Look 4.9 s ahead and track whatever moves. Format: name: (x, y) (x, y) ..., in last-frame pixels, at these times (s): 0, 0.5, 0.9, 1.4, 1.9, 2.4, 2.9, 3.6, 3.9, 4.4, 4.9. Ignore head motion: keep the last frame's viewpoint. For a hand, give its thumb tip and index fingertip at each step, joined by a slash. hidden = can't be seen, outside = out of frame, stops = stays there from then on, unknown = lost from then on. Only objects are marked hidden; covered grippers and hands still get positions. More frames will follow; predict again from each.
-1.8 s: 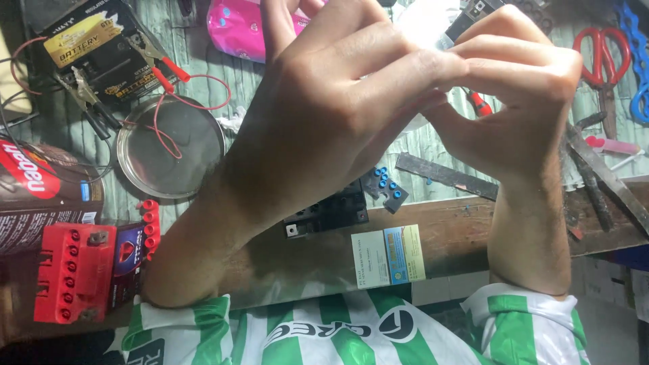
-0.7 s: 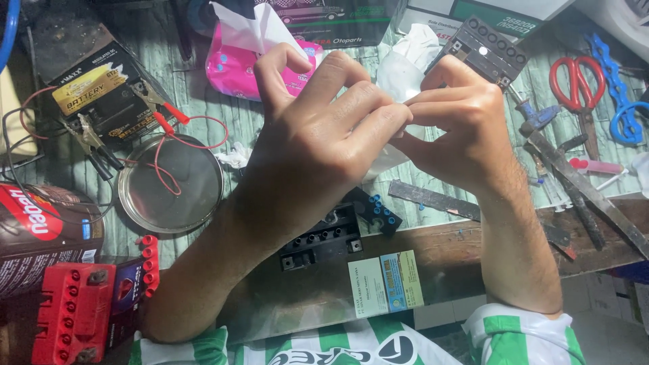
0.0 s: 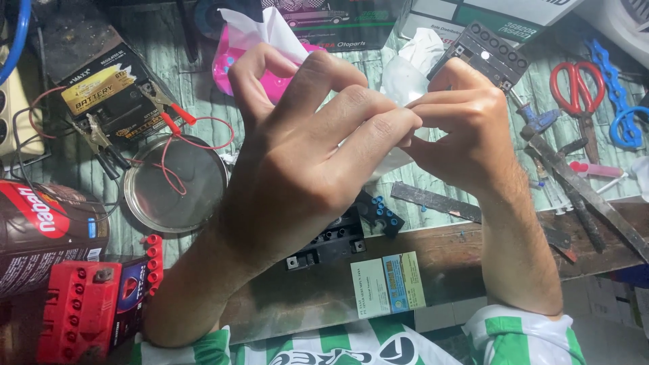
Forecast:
left hand: (407, 108)/(406, 115) (432, 273)/(459, 244) outside (388, 321)/(391, 311) (380, 289)/(385, 287) (361, 270)/(389, 274) (350, 255)/(389, 252) (339, 268)/(381, 247) (340, 255)/(382, 241) (344, 259)/(380, 241) (345, 250)/(380, 241)
right hand: (403, 111)/(416, 140) (408, 144)/(409, 147) (412, 202)/(412, 250) (349, 239)/(362, 238) (353, 224)/(374, 225) (351, 234)/(382, 241) (352, 230)/(380, 236) (357, 227)/(373, 233) (350, 232)/(372, 234) (352, 234)/(374, 236) (352, 237)/(377, 236)

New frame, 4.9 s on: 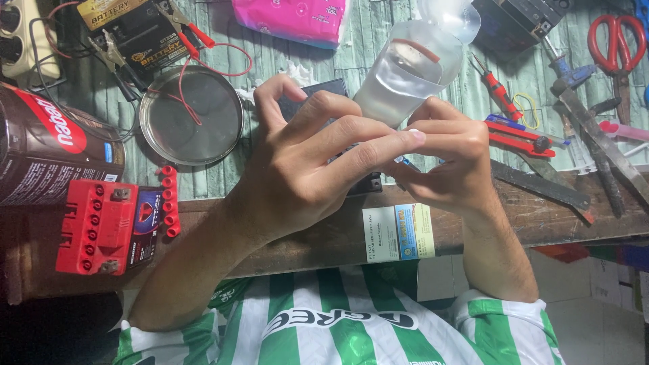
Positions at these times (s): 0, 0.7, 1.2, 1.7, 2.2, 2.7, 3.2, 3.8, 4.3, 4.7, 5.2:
thin clear syringe with white plunger: hidden hidden hidden hidden hidden hidden hidden hidden (525, 109) (477, 60) (442, 24)
left hand: (380, 134)/(416, 130) (381, 139)/(407, 138) (374, 144)/(404, 139) (376, 149)/(398, 143) (373, 152)/(396, 145) (374, 150)/(396, 145) (379, 150)/(394, 148) (406, 165)/(426, 152) (516, 154)/(556, 129) (513, 2)/outside (437, 10)/(446, 5)
right hand: (376, 156)/(401, 159) (373, 157)/(396, 158) (371, 158)/(393, 158) (372, 156)/(388, 155) (371, 159)/(387, 155) (371, 155)/(387, 154) (374, 152)/(388, 155) (402, 146)/(404, 157) (518, 74)/(496, 97) (465, 2)/(484, 44) (412, 37)/(437, 46)

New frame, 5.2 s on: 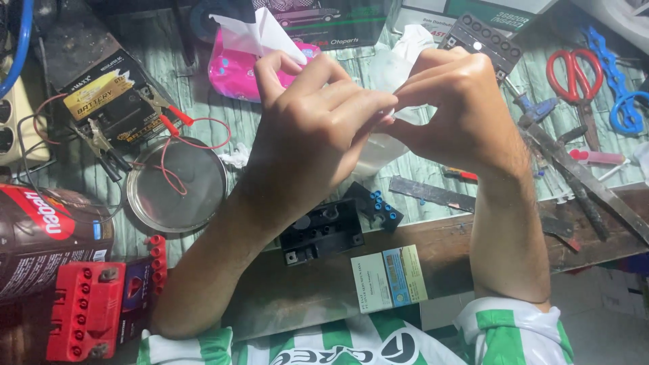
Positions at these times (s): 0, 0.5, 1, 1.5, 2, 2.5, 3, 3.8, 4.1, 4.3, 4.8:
thin clear syringe with white plunger: (390, 113) (386, 122) (387, 122) (388, 122) (390, 122) (391, 123) (431, 85) (403, 159) hidden hidden hidden
left hand: (382, 107)/(387, 108) (369, 98)/(377, 115) (353, 80)/(357, 125) (371, 96)/(364, 116) (369, 99)/(369, 110) (364, 96)/(369, 104) (388, 97)/(398, 59) (378, 165)/(398, 156) (372, 175)/(408, 178) (369, 169)/(397, 171) (364, 169)/(399, 165)
right hand: (368, 117)/(392, 125) (381, 114)/(396, 135) (385, 116)/(394, 136) (390, 118)/(381, 130) (383, 110)/(382, 126) (375, 120)/(372, 123) (396, 95)/(417, 98) (367, 189)/(378, 188) (377, 208)/(375, 209) (374, 206)/(364, 207) (371, 201)/(368, 211)

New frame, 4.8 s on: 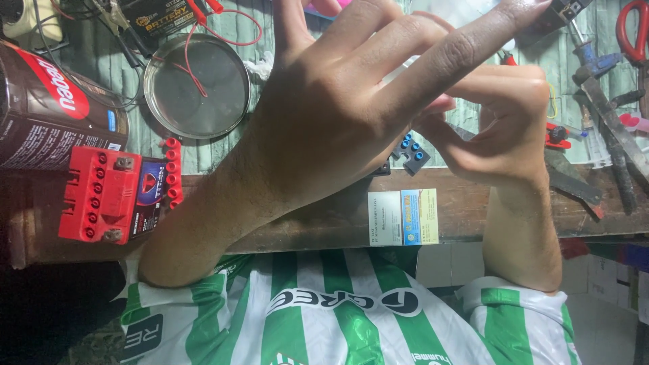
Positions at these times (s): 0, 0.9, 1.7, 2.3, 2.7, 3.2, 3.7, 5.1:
left hand: (437, 42)/(506, 6) (404, 87)/(441, 86) (392, 103)/(446, 106) (388, 110)/(439, 105) (385, 111)/(437, 102) (383, 110)/(424, 106) (396, 118)/(421, 110) (374, 118)/(403, 119)
right hand: (424, 102)/(419, 113) (399, 127)/(407, 134) (381, 138)/(396, 129) (385, 137)/(387, 127) (385, 137)/(392, 126) (394, 119)/(394, 131) (402, 118)/(395, 131) (392, 120)/(395, 127)

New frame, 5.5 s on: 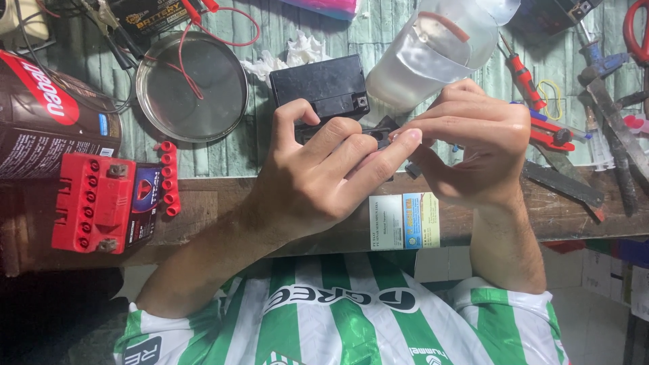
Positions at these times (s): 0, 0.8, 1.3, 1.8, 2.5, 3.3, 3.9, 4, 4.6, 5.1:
thin clear syringe with white plunger: hidden (601, 69) (536, 42) (472, 15) hidden hidden hidden (537, 33) (564, 105) (472, 142)
left hand: (380, 133)/(409, 132) (457, 107)/(482, 102) outside (471, 10)/outside outside/(465, 8) outside outside (587, 2)/outside (520, 65)/(583, 11) (425, 81)/(505, 86)
right hand: (408, 128)/(400, 136) outside outside (456, 19)/(471, 15) (442, 38)/(461, 29) (442, 27)/(450, 25) (457, 24)/(470, 25) (490, 17)/(485, 29) (455, 119)/(479, 105) (420, 117)/(411, 139)

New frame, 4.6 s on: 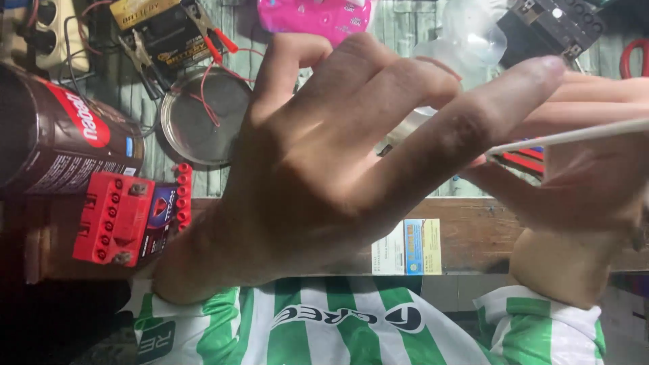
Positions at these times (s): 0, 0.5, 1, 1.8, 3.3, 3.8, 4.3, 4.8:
thin clear syringe with white plunger: (527, 144) (451, 173) hidden hidden hidden hidden hidden (629, 85)
left hand: (480, 112)/(514, 77) (406, 121)/(468, 128) (367, 117)/(442, 127) (367, 149)/(399, 136) (355, 156)/(382, 148) (350, 155)/(379, 153) (365, 166)/(393, 149) (497, 117)/(532, 78)
right hand: (443, 151)/(463, 139) (410, 148)/(402, 167) (408, 145)/(391, 158) (387, 156)/(384, 167) (368, 150)/(369, 159) (365, 154)/(370, 158) (383, 143)/(380, 154) (646, 101)/(631, 91)

